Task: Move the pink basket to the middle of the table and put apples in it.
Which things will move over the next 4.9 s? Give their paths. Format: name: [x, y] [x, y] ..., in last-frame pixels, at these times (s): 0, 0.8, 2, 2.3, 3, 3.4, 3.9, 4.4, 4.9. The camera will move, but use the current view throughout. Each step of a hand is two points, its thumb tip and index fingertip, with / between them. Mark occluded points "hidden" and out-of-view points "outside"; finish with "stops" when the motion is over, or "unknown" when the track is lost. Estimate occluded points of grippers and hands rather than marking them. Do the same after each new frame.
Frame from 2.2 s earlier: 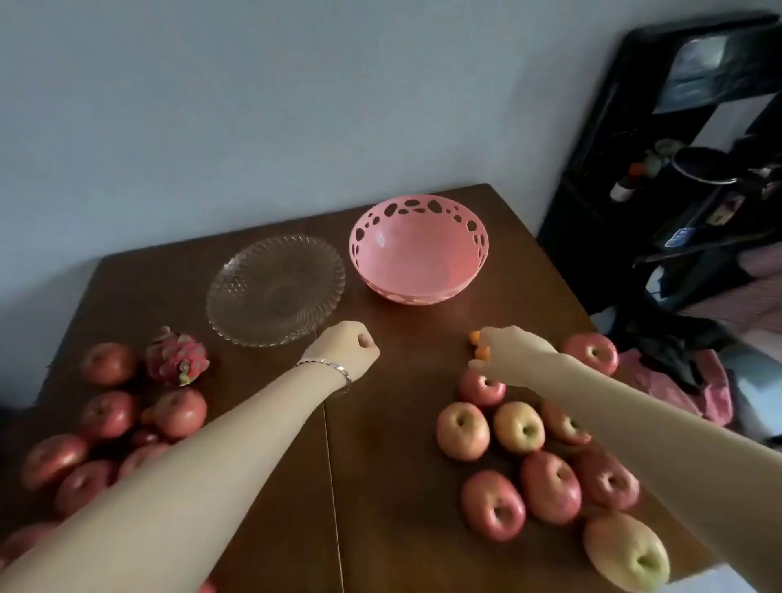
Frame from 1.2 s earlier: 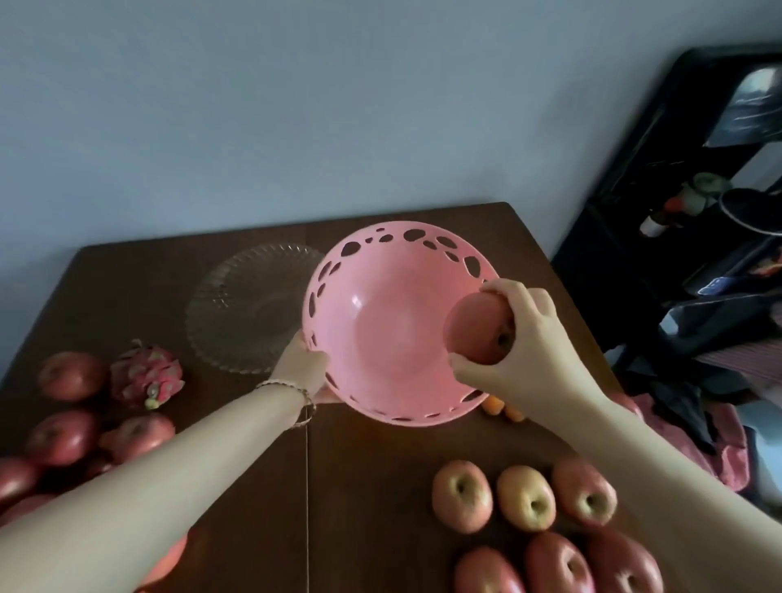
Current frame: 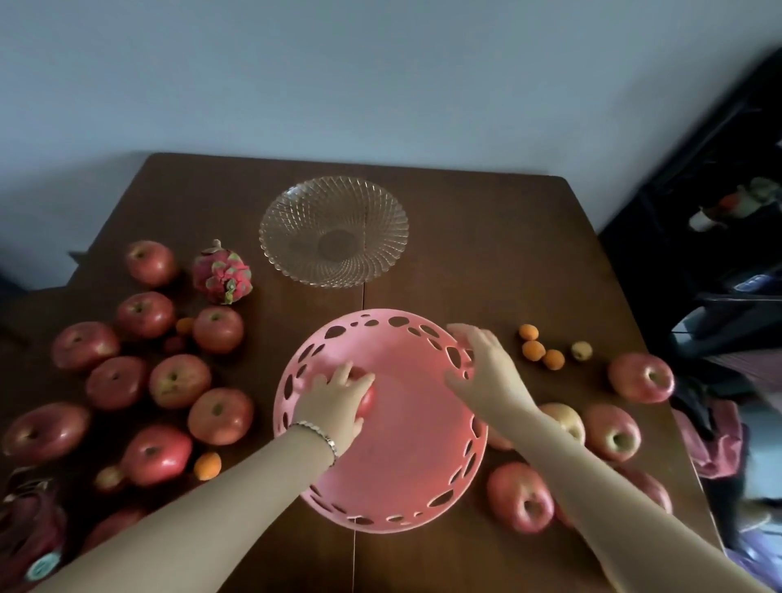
orange-yellow apple: [501, 430] [503, 422] [409, 388] stops
small yellow apple: [560, 425] [560, 425] [555, 430] [546, 415] [385, 456] [361, 446] [359, 444] [360, 446] [365, 450]
red apple: [520, 496] [520, 496] [520, 496] [520, 496] [510, 495] [509, 420] [405, 440] stops
large red apple: [576, 495] [576, 495] [576, 495] [576, 495] [576, 495] [576, 495] [576, 495] [576, 495] [544, 446]
left hand: [358, 411]/[373, 366] [366, 402]/[373, 361] [380, 396]/[380, 348] [445, 430]/[461, 375] [401, 491]/[388, 427] [374, 475]/[352, 421] [367, 474]/[356, 423] [371, 455]/[357, 392] [537, 460]/[516, 416]
right hand: [446, 369]/[447, 321] [492, 440]/[477, 385] [534, 405]/[546, 363] [520, 430]/[540, 391] [509, 546]/[489, 452] [489, 463]/[514, 383] [393, 484]/[407, 417] [528, 437]/[519, 378] [526, 485]/[544, 396]

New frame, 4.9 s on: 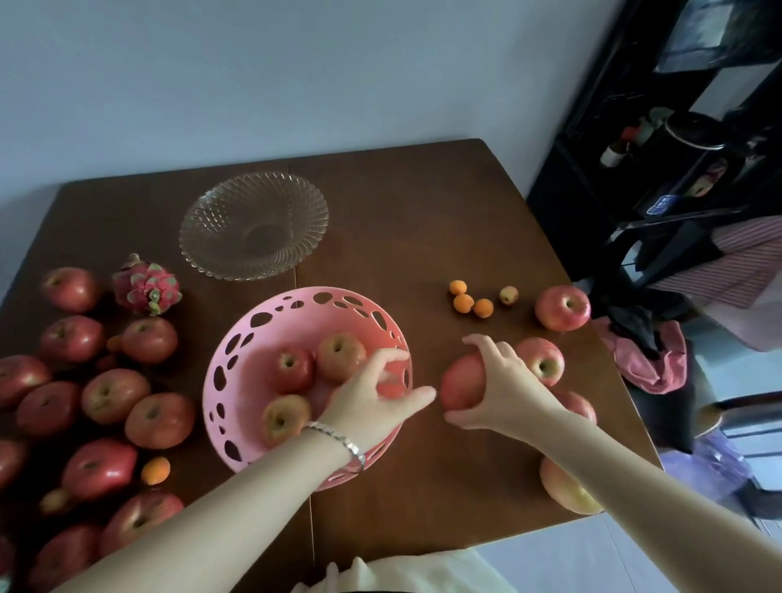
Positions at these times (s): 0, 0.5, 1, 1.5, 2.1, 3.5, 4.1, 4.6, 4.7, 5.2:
large red apple: [467, 383] [415, 375] [296, 407] [303, 449] [317, 448] [322, 454] [322, 454] [319, 437] [316, 439] [311, 434]
red-green apple: [539, 362] [535, 356] [446, 323] [355, 417] [363, 413] [377, 368] [381, 365] [373, 368] stops
dark red apple: [573, 412] [573, 412] [573, 412] [573, 412] [573, 412] [573, 412] [549, 409] [366, 436] [357, 432] [350, 427]
left hand: [437, 388]/[418, 354] [430, 359]/[418, 343] [319, 404]/[290, 382] [310, 464]/[311, 411] [322, 443]/[325, 407] [356, 410]/[367, 349] [389, 387]/[382, 331] [347, 454]/[333, 421] [341, 452]/[328, 423] [332, 451]/[318, 429]
right hand: [447, 418]/[457, 336] [502, 363]/[511, 313] [418, 347]/[440, 292] [345, 457]/[343, 378] [356, 456]/[343, 373] [364, 398]/[383, 324] [523, 424]/[553, 376] [361, 464]/[342, 390] [355, 456]/[336, 387] [339, 458]/[349, 383]

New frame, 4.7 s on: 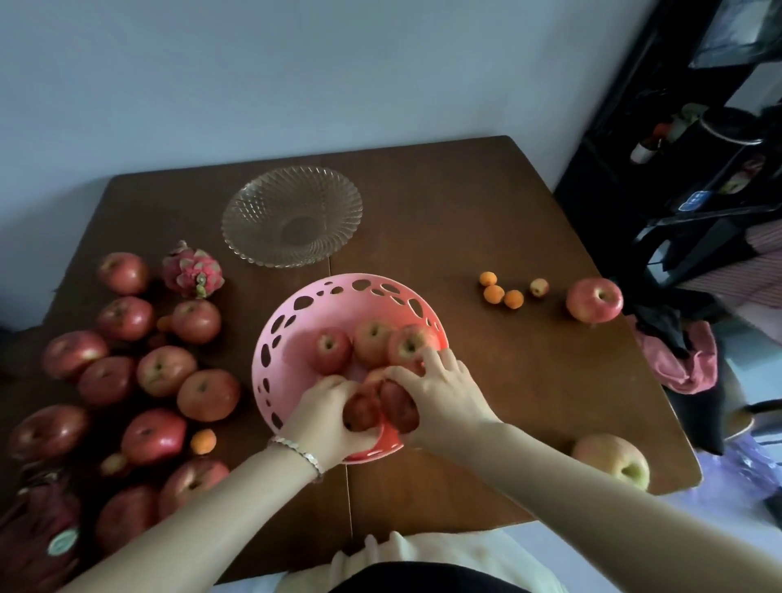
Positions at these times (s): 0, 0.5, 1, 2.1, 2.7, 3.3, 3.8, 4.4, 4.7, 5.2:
large red apple: [357, 416] [352, 411] [338, 410] [329, 423] stops
large yellow-green apple: [611, 463] [611, 463] [611, 463] [521, 362] [375, 299] [388, 294] [393, 298] [387, 305] [385, 303] [382, 299]
pink-red apple: [594, 300] [594, 300] [594, 300] [594, 300] [594, 300] [594, 300] [597, 297] [393, 255] [357, 269] [335, 299]
left hand: [382, 427]/[368, 401] [373, 426]/[359, 406] [364, 437]/[351, 389] [408, 392]/[387, 378] [355, 316]/[347, 291] [390, 294]/[376, 282] [391, 295]/[378, 284] [378, 257]/[377, 276] [372, 263]/[358, 276] [335, 282]/[330, 298]
right hand: [396, 430]/[377, 365] [382, 431]/[389, 362] [373, 436]/[390, 370] [486, 369]/[511, 328] [356, 322]/[372, 278] [396, 338]/[410, 303] [570, 314]/[576, 285] [372, 282]/[388, 224] [339, 307]/[357, 235] [368, 319]/[363, 276]

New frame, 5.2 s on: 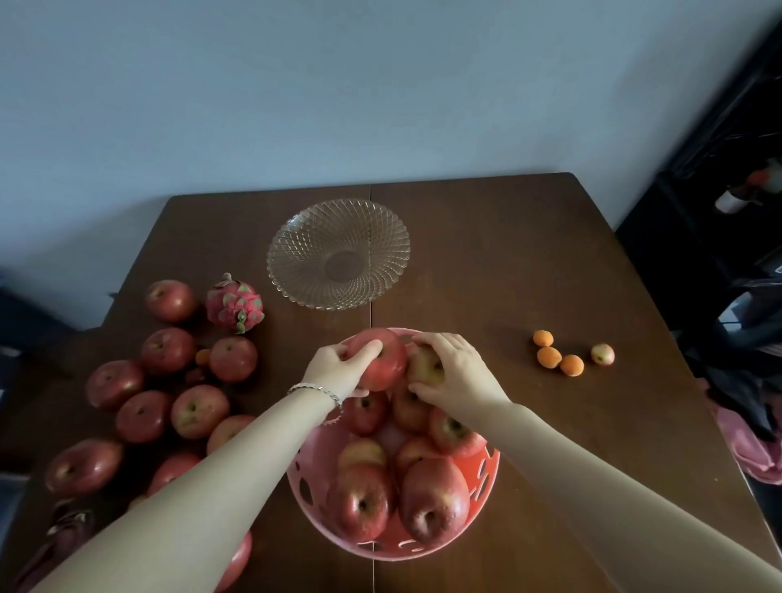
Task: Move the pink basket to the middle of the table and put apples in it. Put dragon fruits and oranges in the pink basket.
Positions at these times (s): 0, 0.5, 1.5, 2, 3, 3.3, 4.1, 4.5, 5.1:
orange-red apple: [231, 434] [231, 434] [231, 434] [218, 429] [319, 391] [320, 391] [294, 448] [339, 434] [329, 399]
bright red apple: [175, 472] [175, 472] [175, 472] [174, 480] [217, 447] [237, 443] [336, 449] [412, 428] [360, 432]
left hand: [378, 340]/[371, 353] [389, 375]/[366, 330] [204, 466]/[188, 417] [194, 500]/[189, 437] [256, 462]/[220, 408] [274, 456]/[235, 405] [328, 516]/[322, 414] [323, 449]/[361, 393] [327, 417]/[336, 370]
right hand: [411, 386]/[409, 337] [410, 388]/[408, 341] [224, 436]/[239, 394] [190, 465]/[231, 398] [312, 441]/[304, 368] [311, 443]/[307, 380] [311, 449]/[320, 418] [400, 400]/[402, 397] [332, 466]/[366, 391]

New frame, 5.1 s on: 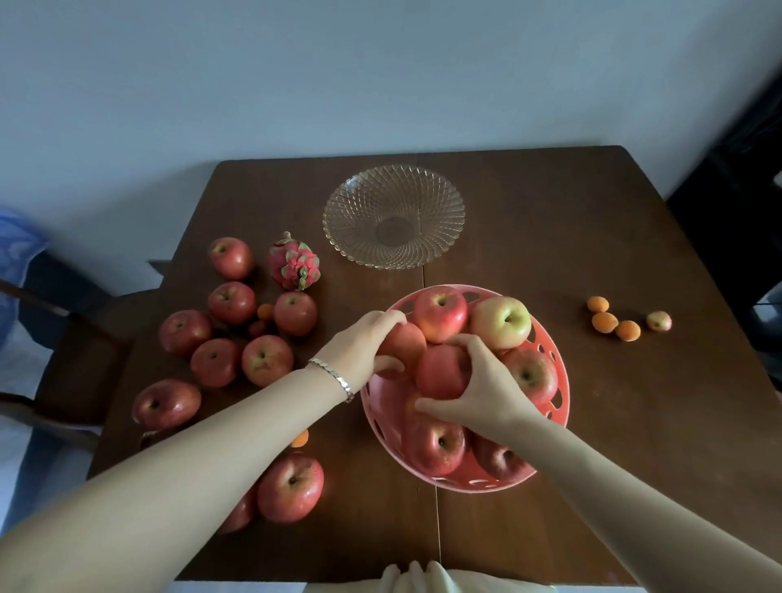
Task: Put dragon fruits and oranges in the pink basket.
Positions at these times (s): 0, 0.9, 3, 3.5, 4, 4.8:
bright red apple: [444, 372] [405, 389] [394, 407] stops
left hand: [399, 364]/[406, 321] [413, 427]/[431, 354] unknown
right hand: [415, 402]/[441, 338] [396, 427]/[418, 348] [394, 410]/[411, 388] [389, 398]/[407, 396] [395, 397]/[421, 391] [354, 391]/[319, 389]

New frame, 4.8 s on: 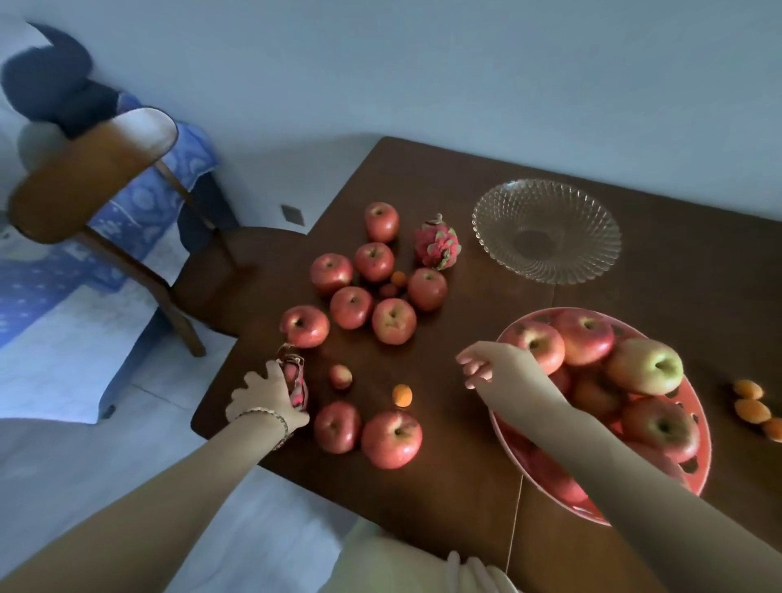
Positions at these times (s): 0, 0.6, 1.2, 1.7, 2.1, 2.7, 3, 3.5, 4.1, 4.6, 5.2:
large dragon fruit with sticker: [281, 394] [564, 339] [588, 389] [591, 396] stops
small orange: [401, 395] [401, 395] [401, 395] [401, 395] [476, 378] [621, 346] [619, 355] [625, 350] [622, 360] [622, 360] hidden
small red-yellow fruit: [340, 377] [340, 377] [340, 377] [386, 367] [431, 357] [518, 338] [584, 333] [581, 345] [587, 349] [587, 349] hidden
small orange: [398, 279] [398, 279] [398, 279] [398, 279] [398, 279] [398, 279] [398, 279] [398, 279] [399, 277] [449, 278] [538, 280]
small dark red fruit: [389, 291] [389, 291] [389, 291] [389, 291] [389, 291] [389, 291] [389, 291] [389, 291] [389, 291] [387, 293] [477, 255]
left hand: [314, 417]/[270, 368] [601, 371]/[550, 322] [539, 403]/[542, 345] [379, 352]/[388, 343] [350, 380]/[358, 370] [533, 348]/[533, 318] [593, 346]/[593, 321] [582, 339]/[583, 325] [394, 290]/[386, 284] [393, 291]/[382, 290] [488, 272]/[489, 241]
right hand: [494, 375]/[458, 361] [571, 339]/[558, 335] [568, 419]/[594, 348] [431, 347]/[432, 326] [386, 385]/[404, 372] [611, 354]/[614, 336] [624, 357]/[618, 342] [602, 332]/[594, 321] [407, 259]/[404, 255] [397, 268]/[399, 266] [519, 274]/[523, 257]

